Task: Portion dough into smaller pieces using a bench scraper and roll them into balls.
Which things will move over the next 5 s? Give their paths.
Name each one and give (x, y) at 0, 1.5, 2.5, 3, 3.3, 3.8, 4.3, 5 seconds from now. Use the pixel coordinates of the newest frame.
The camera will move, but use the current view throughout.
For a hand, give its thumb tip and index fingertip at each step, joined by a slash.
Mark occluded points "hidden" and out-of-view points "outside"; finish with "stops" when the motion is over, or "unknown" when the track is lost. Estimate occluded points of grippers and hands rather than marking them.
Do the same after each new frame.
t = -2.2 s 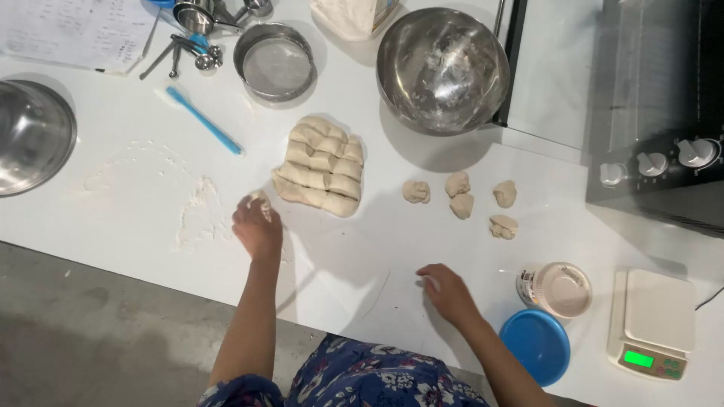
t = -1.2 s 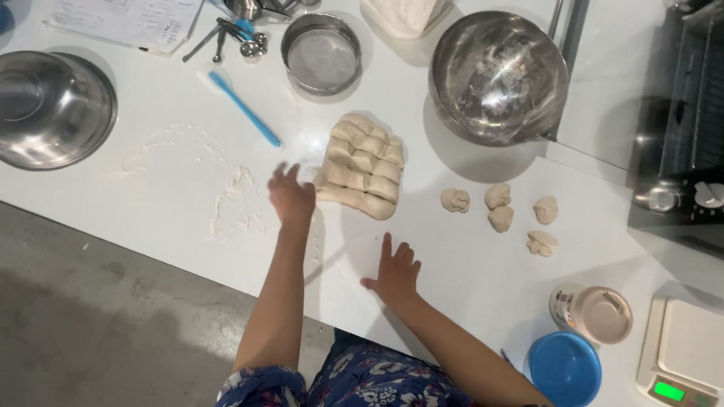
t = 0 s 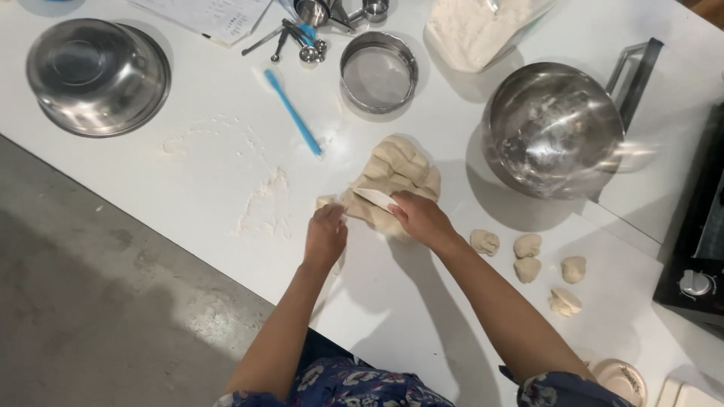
white plastic bench scraper: (377, 200) (468, 300) (444, 302) (432, 304) stops
large scored dough slab: (395, 183) (420, 177) (413, 179) stops
small dough piece: (527, 245) (527, 245) (575, 229) (521, 221) stops
small dough piece: (526, 269) (526, 269) (526, 269) (555, 260) (565, 257) (543, 247) stops
small dough piece: (574, 269) (574, 269) (574, 269) (574, 269) (574, 269) (610, 263) (639, 259) (589, 251)
small dough piece: (565, 302) (565, 302) (565, 302) (565, 302) (565, 302) hidden hidden (472, 227)
left hand: (341, 224)/(345, 213) (382, 228)/(380, 212) (503, 249)/(509, 243) (488, 221)/(505, 178) (519, 247)/(542, 234) (520, 240)/(542, 215) (493, 243)/(509, 229) (343, 217)/(343, 195)
right hand: (390, 207)/(395, 205) (474, 286)/(500, 280) (552, 233)/(570, 226) (553, 236)/(574, 210) (536, 273)/(550, 245) (572, 253)/(593, 233) (589, 278)/(611, 256) (469, 245)/(487, 205)

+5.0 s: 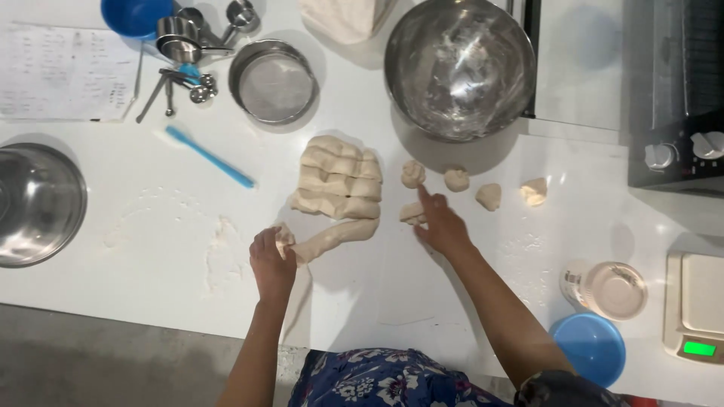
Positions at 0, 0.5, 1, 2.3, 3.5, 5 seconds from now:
white plastic bench scraper: (412, 287) (412, 287) (412, 287) (357, 237) hidden hidden
small dough piece: hidden hidden hidden hidden (375, 235) (457, 228)
left hand: (287, 250)/(278, 230) (285, 229)/(280, 224) (328, 266)/(322, 232) (344, 259)/(343, 252) (365, 244)/(373, 240) (395, 259)/(398, 240)
right hand: (418, 230)/(422, 186) (397, 265)/(401, 247) (403, 282)/(453, 258) (357, 251)/(366, 249) (386, 234)/(375, 241) (448, 277)/(451, 262)

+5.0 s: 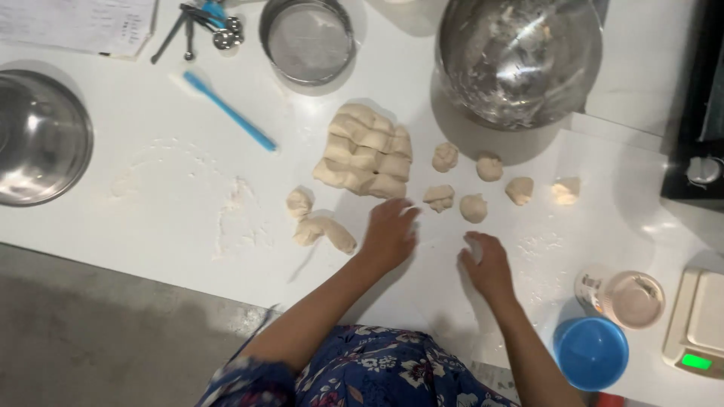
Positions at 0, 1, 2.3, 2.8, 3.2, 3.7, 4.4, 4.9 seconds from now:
white plastic bench scraper: hidden (362, 257) hidden hidden hidden hidden hidden (426, 263)
small dough piece: (300, 202) (300, 202) (300, 202) (300, 202) (300, 202) (300, 202) (315, 182) (317, 194)
small dough piece: hidden hidden (442, 261) (441, 256) (452, 243) (514, 248) (564, 227) (564, 227)
left hand: (413, 229)/(418, 211) (354, 267)/(345, 269) (470, 258)/(462, 242) (470, 269)/(467, 243) (469, 262)/(478, 236) (527, 290)/(549, 240) (331, 190)/(317, 167) (346, 174)/(331, 158)
right hand: (462, 253)/(466, 238) (360, 268)/(365, 271) (513, 228)/(522, 206) (526, 228)/(535, 213) (543, 244)/(575, 227) (542, 244)/(531, 236) (613, 227)/(622, 211) (417, 280)/(454, 237)

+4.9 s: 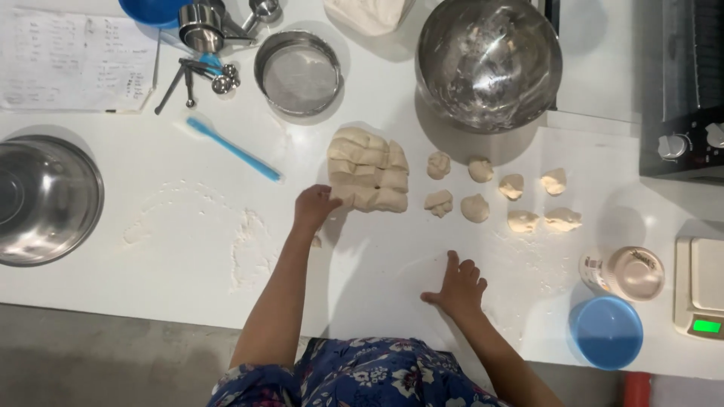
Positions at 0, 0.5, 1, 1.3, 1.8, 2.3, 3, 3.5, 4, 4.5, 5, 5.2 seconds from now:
white plastic bench scraper: (430, 283) (381, 190) (322, 190) (323, 193) (376, 253) (368, 258) (320, 260) (507, 279) (497, 280) (476, 257) (507, 305) (498, 287)
large scored dough slab: (368, 171) (368, 171) (351, 171) (354, 172) (362, 190) (363, 179) (367, 174) stops
small dough piece: hidden hidden hidden hidden hidden hidden (303, 274) (425, 262) (436, 247) stops
left hand: (342, 205)/(325, 190) (311, 207)/(303, 192) (323, 210)/(313, 197) (324, 200)/(321, 211) (344, 278)/(341, 278) (304, 289)/(297, 282) (310, 278)/(301, 266) (432, 287)/(432, 251) (414, 260)/(410, 251) (425, 241)/(430, 230) (457, 246)/(457, 239) (471, 232)/(472, 228)
right hand: (423, 301)/(454, 254) (405, 197)/(411, 194) (329, 195)/(339, 196) (329, 201)/(343, 201) (393, 254)/(386, 247) (364, 251)/(375, 245) (325, 267)/(329, 264) (510, 272)/(516, 277) (501, 270)/(508, 270) (482, 261)/(488, 256) (508, 295)/(516, 300) (502, 288)/(509, 290)

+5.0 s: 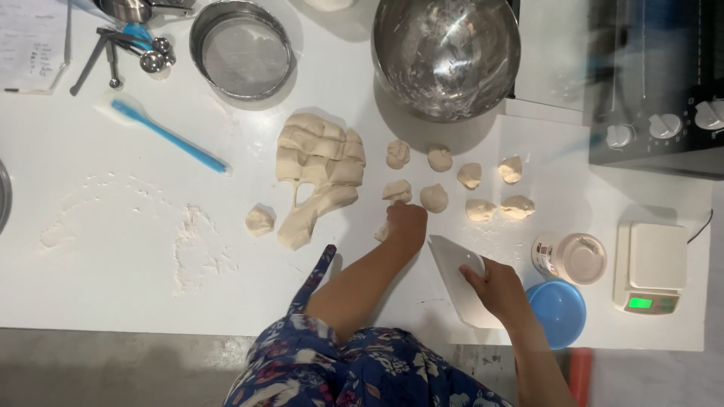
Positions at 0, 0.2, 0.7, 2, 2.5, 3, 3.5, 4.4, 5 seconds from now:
white plastic bench scraper: (462, 277) (453, 260) (411, 221) (418, 201) (437, 216) (303, 211) (324, 233) hidden hidden
small dough piece: hidden hidden hidden hidden hidden hidden (313, 220) (341, 236) (475, 246)
left hand: (415, 222)/(415, 215) (427, 208)/(428, 203) (421, 204)/(419, 196) (386, 196)/(392, 181) (321, 188)/(327, 178) (308, 232)/(284, 201) (296, 233)/(284, 215) (342, 238)/(336, 224) (409, 274)/(394, 252)
right hand: (462, 268)/(471, 271) (456, 261)/(464, 263) (421, 231)/(422, 224) (422, 205)/(431, 205) (431, 203)/(444, 203) (310, 216)/(323, 213) (306, 219)/(314, 210) (363, 243)/(360, 222) (487, 253)/(499, 231)

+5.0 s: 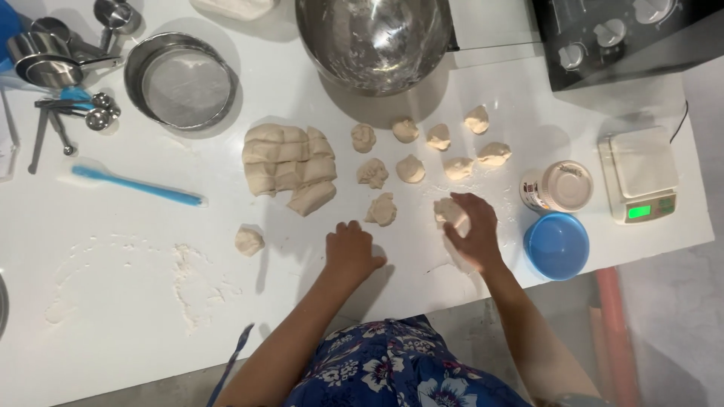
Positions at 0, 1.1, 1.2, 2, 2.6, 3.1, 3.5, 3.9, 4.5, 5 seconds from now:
white plastic bench scraper: hidden hidden hidden hidden (322, 291) (267, 209) (258, 229) (227, 193) (280, 217) (328, 293)
small dough piece: (451, 215) (413, 210) (413, 212) (407, 208) stops
small dough piece: (312, 198) (312, 198) (312, 198) (319, 199) (312, 204) (312, 204) (292, 228) (281, 254) (301, 237) (275, 243)
left hand: (382, 265)/(364, 248) (374, 233)/(368, 206) (373, 229)/(363, 205) (312, 220)/(300, 202) (261, 219)/(249, 203) (236, 251)/(228, 237) (252, 267)/(245, 255) (245, 278)/(240, 265) (312, 247)/(297, 233) (249, 228)/(274, 238)
right hand: (450, 221)/(455, 197) (429, 235)/(414, 207) (432, 228)/(416, 201) (394, 241)/(388, 230) (333, 297)/(334, 261) (291, 203)/(286, 201) (276, 218)/(282, 213) (254, 204)/(261, 191) (296, 222)/(301, 217) (325, 261)/(333, 234)

